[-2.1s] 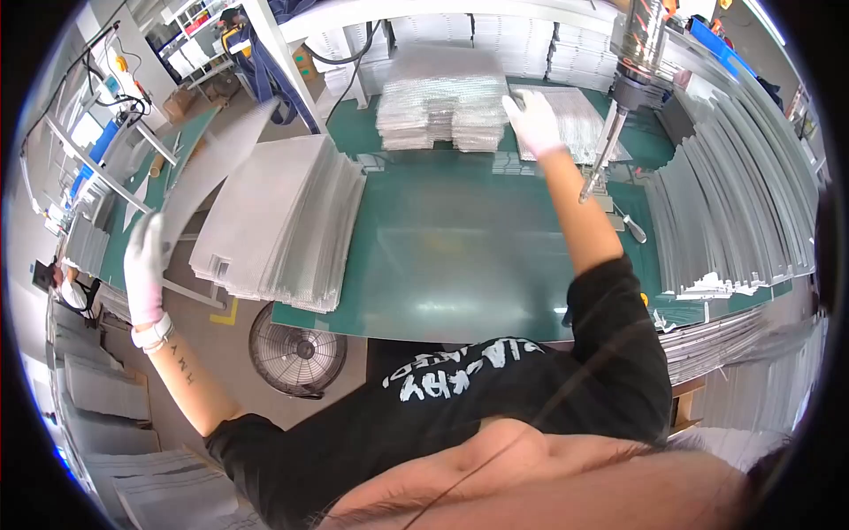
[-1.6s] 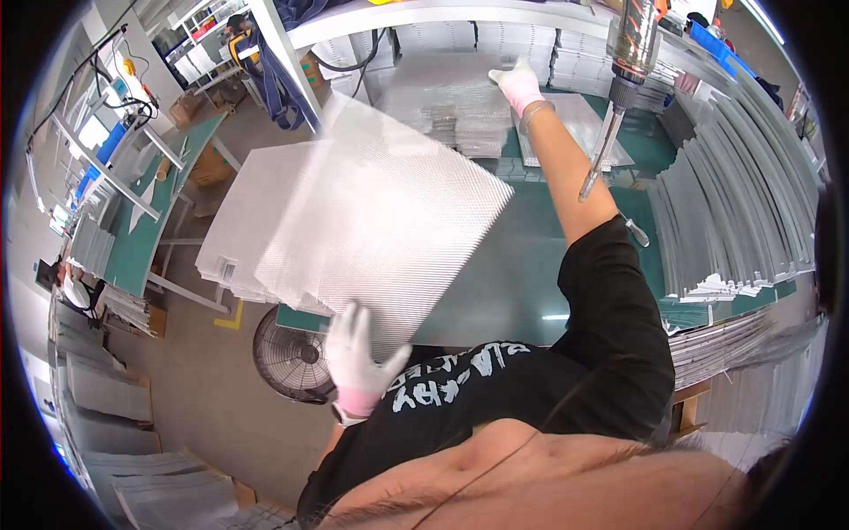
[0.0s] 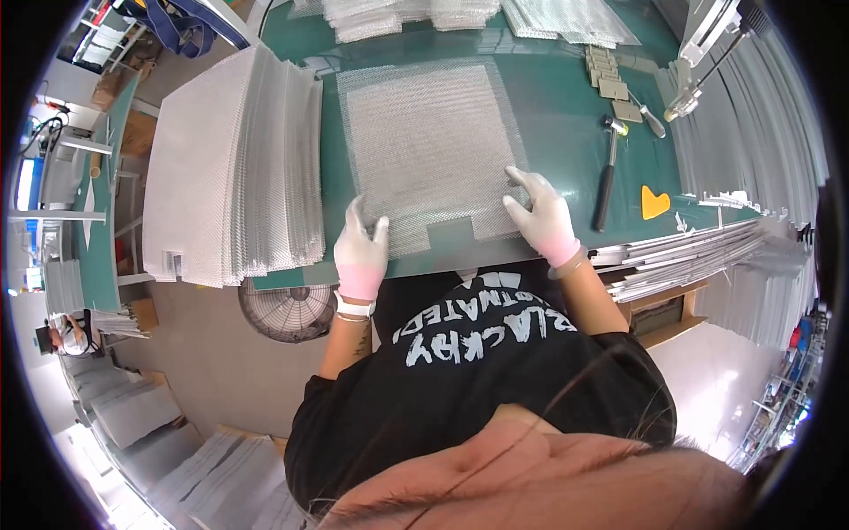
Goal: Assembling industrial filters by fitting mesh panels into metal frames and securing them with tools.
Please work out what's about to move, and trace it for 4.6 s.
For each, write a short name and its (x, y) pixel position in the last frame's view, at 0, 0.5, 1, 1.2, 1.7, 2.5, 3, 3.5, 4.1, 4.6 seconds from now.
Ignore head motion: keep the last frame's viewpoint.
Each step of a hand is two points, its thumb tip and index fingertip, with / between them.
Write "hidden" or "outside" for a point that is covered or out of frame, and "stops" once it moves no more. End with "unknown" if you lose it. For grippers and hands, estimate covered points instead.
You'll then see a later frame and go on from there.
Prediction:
notched metal mesh sheet: (430, 152) (431, 155) (430, 156) (430, 153) (460, 145) (482, 126) hidden hidden hidden hidden
coarse notched metal mesh sheet: (568, 16) (568, 16) (568, 16) (568, 16) (570, 2) (474, 63) (484, 120) (477, 137) (471, 133) (469, 133)
left hand: (384, 219)/(359, 200) (385, 216)/(358, 193) (384, 218)/(355, 195) (385, 217)/(356, 192) (409, 208)/(401, 176) (464, 196)/(448, 158) (437, 191)/(400, 151) (436, 196)/(405, 159) stops
right hand: (511, 198)/(511, 168) (503, 197)/(508, 168) (500, 206)/(504, 175) (501, 204)/(504, 176) (568, 34)/(592, 20) (496, 236)/(542, 166) (554, 185)/(568, 139) (541, 191)/(550, 156) (539, 180)/(544, 157) (539, 175)/(540, 155)

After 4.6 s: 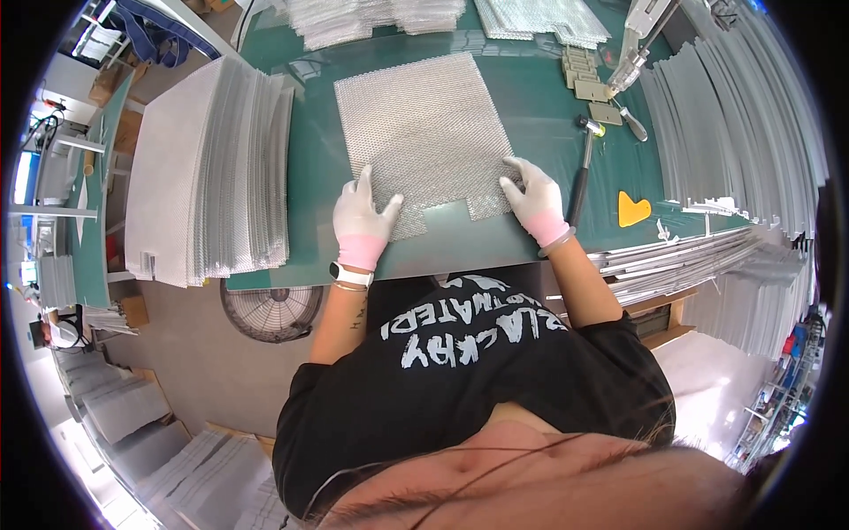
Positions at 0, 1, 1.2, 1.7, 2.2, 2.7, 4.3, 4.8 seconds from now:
coarse notched metal mesh sheet: (423, 138) (440, 142) (432, 163) (439, 181) (439, 183) (441, 184) (429, 188) (456, 189)
olive plastic latch: (605, 114) (605, 114) (605, 114) (597, 107) (616, 102) (463, 282) (449, 279) (493, 289)
left hand: (399, 198)/(367, 166) (404, 214)/(399, 177) (391, 226)/(382, 195) (406, 248)/(380, 209) (417, 277)/(431, 277) (429, 277)/(438, 273) (421, 286)/(446, 285) (478, 256)/(494, 216)
right hand: (506, 180)/(508, 159) (589, 329)/(582, 310) (605, 319)/(590, 294) (603, 115)/(600, 91) (609, 105)/(615, 99) (472, 281)/(456, 277) (478, 270)/(469, 276) (500, 276)/(484, 271)

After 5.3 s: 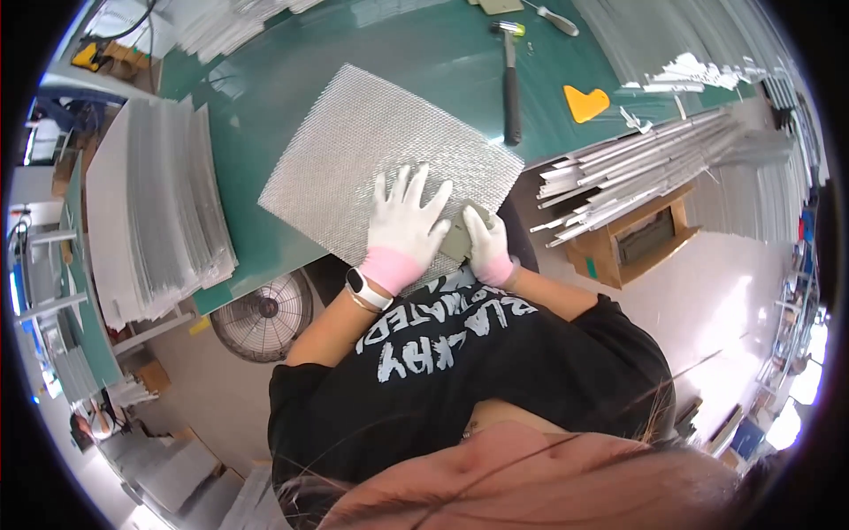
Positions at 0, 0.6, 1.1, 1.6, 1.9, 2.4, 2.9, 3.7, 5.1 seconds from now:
coarse notched metal mesh sheet: (385, 166) (356, 116) (356, 116) (356, 116) (356, 116) (356, 116) (324, 104) (321, 101) (181, 38)
olive plastic latch: (459, 236) (378, 181) (378, 181) (378, 181) (378, 181) (378, 181) (333, 177) (341, 160) (273, 202)
bendable aluminum frame strip: hidden hidden (497, 177) (452, 193) (480, 277) (479, 231) (455, 141) (481, 197) (385, 321)
left hand: (444, 221)/(444, 182) (442, 260)/(454, 245) (449, 199)/(458, 187) (229, 249)/(240, 252) (218, 271)/(260, 273) (321, 275)/(285, 260) (395, 138)/(412, 125) (411, 136)/(428, 124) (177, 294)/(123, 275)
right hand: (461, 211)/(452, 210) (549, 228)/(550, 223) (448, 260)/(453, 253) (635, 140)/(619, 133) (730, 174)/(721, 173) (450, 67)/(444, 80) (461, 162)/(461, 117) (399, 98)/(403, 95) (454, 62)/outside

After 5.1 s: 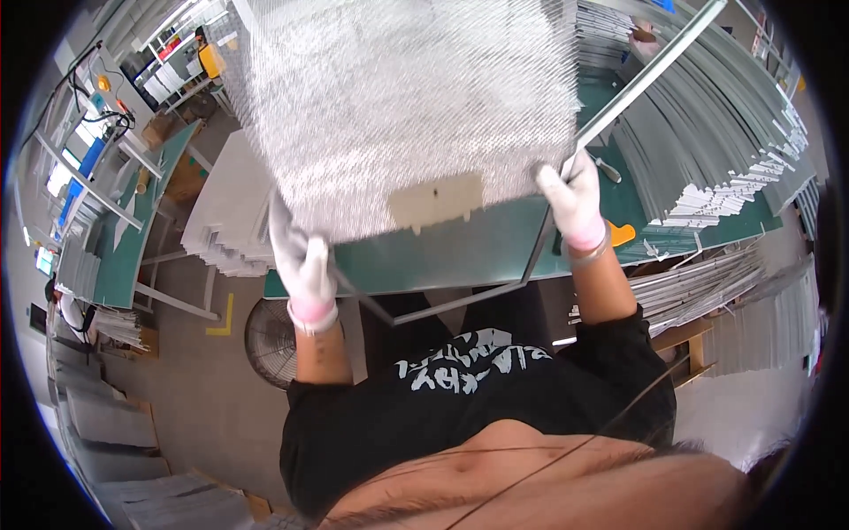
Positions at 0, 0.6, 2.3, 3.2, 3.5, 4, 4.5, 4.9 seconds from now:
coarse notched metal mesh sheet: (418, 99) (434, 47) (431, 62) (426, 60) (429, 62) (442, 120) (445, 153) (447, 169)
olive plastic latch: (435, 200) (447, 137) (464, 147) (455, 147) (452, 151) (453, 203) (452, 207) (451, 211)
bendable aluminum frame strip: (458, 303) (455, 237) (453, 227) (450, 229) (453, 228) (457, 236) (453, 222) (454, 224)
left hand: (316, 232)/(284, 195) (359, 164)/(347, 149) (360, 185)/(351, 168) (357, 186)/(339, 166) (349, 174)/(337, 147) (387, 208)/(381, 189) (366, 182)/(356, 160) (365, 194)/(354, 166)
right hand: (536, 170)/(535, 134) (537, 130)/(552, 145) (551, 112)/(552, 107) (544, 115)/(543, 101) (539, 124)/(541, 110) (519, 187)/(516, 172) (534, 150)/(531, 133) (541, 153)/(535, 135)

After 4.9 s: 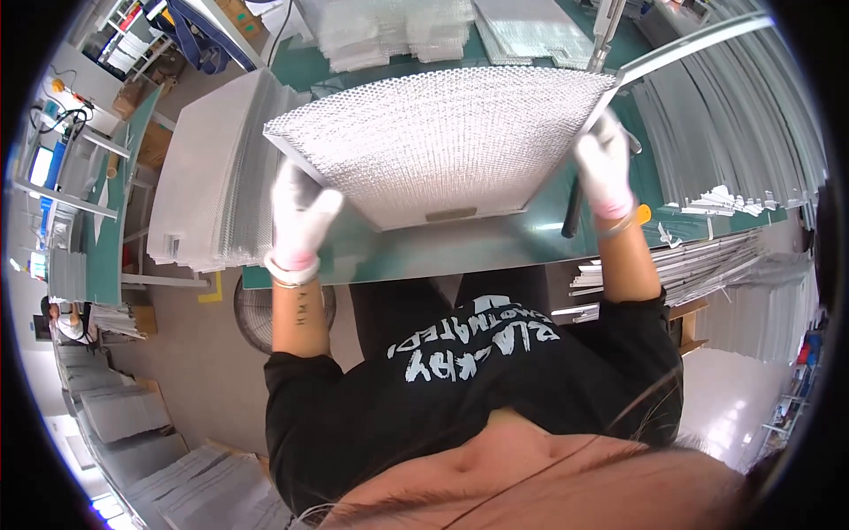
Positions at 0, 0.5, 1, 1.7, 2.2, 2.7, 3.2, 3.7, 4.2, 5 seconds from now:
coarse notched metal mesh sheet: (444, 146) (462, 239) (464, 304) (447, 164) (436, 140) (434, 136) (445, 164) (461, 309) (454, 277) (427, 158)
bendable aluminum frame strip: (454, 223) (462, 204) (452, 209) (462, 198) (449, 212) (445, 215) (446, 217) (441, 217) (444, 210) (441, 227)
left hand: (336, 186)/(321, 147) (375, 266)/(391, 240) (383, 230)/(397, 223) (295, 209)/(305, 175) (314, 140)/(293, 126) (308, 118)/(295, 132) (319, 172)/(318, 156) (394, 272)/(413, 243) (377, 269)/(385, 241) (300, 158)/(286, 153)
right hand: (568, 131)/(561, 104) (617, 225)/(593, 202) (685, 320)/(588, 315) (560, 121)/(557, 115) (496, 196)/(531, 147) (541, 154)/(539, 129) (577, 124)/(586, 137) (592, 326)/(592, 309) (601, 272)/(598, 251) (554, 105)/(589, 36)

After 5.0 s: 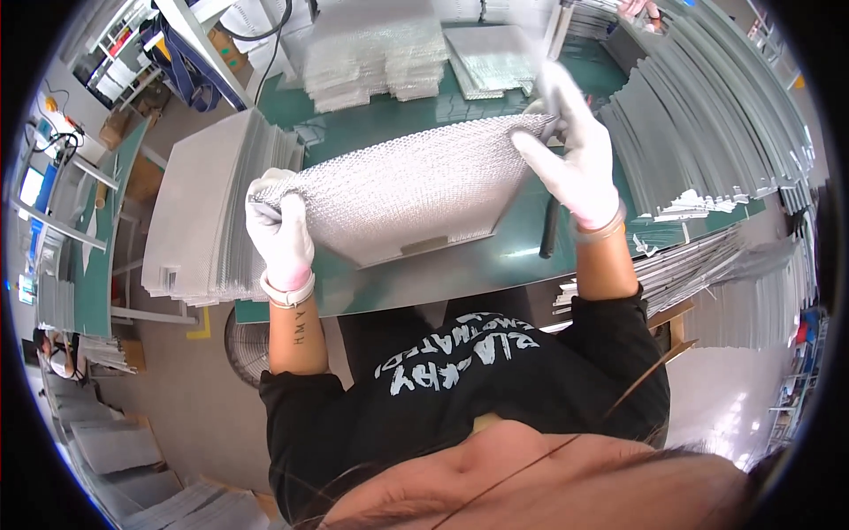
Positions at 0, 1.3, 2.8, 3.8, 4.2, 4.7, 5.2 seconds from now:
coarse notched metal mesh sheet: (411, 192) (383, 214) (397, 207) (389, 176) (382, 177) (381, 172) (382, 169)
olive plastic latch: (424, 245) (398, 274) hidden (308, 183) (305, 184) (307, 179) (311, 171)
bendable aluminum frame strip: (427, 252) (398, 278) (272, 190) (295, 177) (293, 179) (293, 175) (299, 166)
black-handled mallet: (552, 219) (552, 219) (565, 193) (570, 206) stops
electric screwdriver with screw feeder: (562, 20) (562, 20) (562, 20) (562, 20) outside (569, 11) (524, 29)
left hand: (296, 196)/(284, 191) (304, 181)/(245, 169) (475, 161)/(509, 149) (517, 163)/(511, 120) (502, 167)/(508, 144) (519, 160)/(508, 143) (518, 165)/(515, 149)
right hand: (518, 137)/(546, 73) (440, 158)/(364, 145) (564, 219)/(573, 194) (593, 239)/(579, 198) (610, 1)/outside outside outside

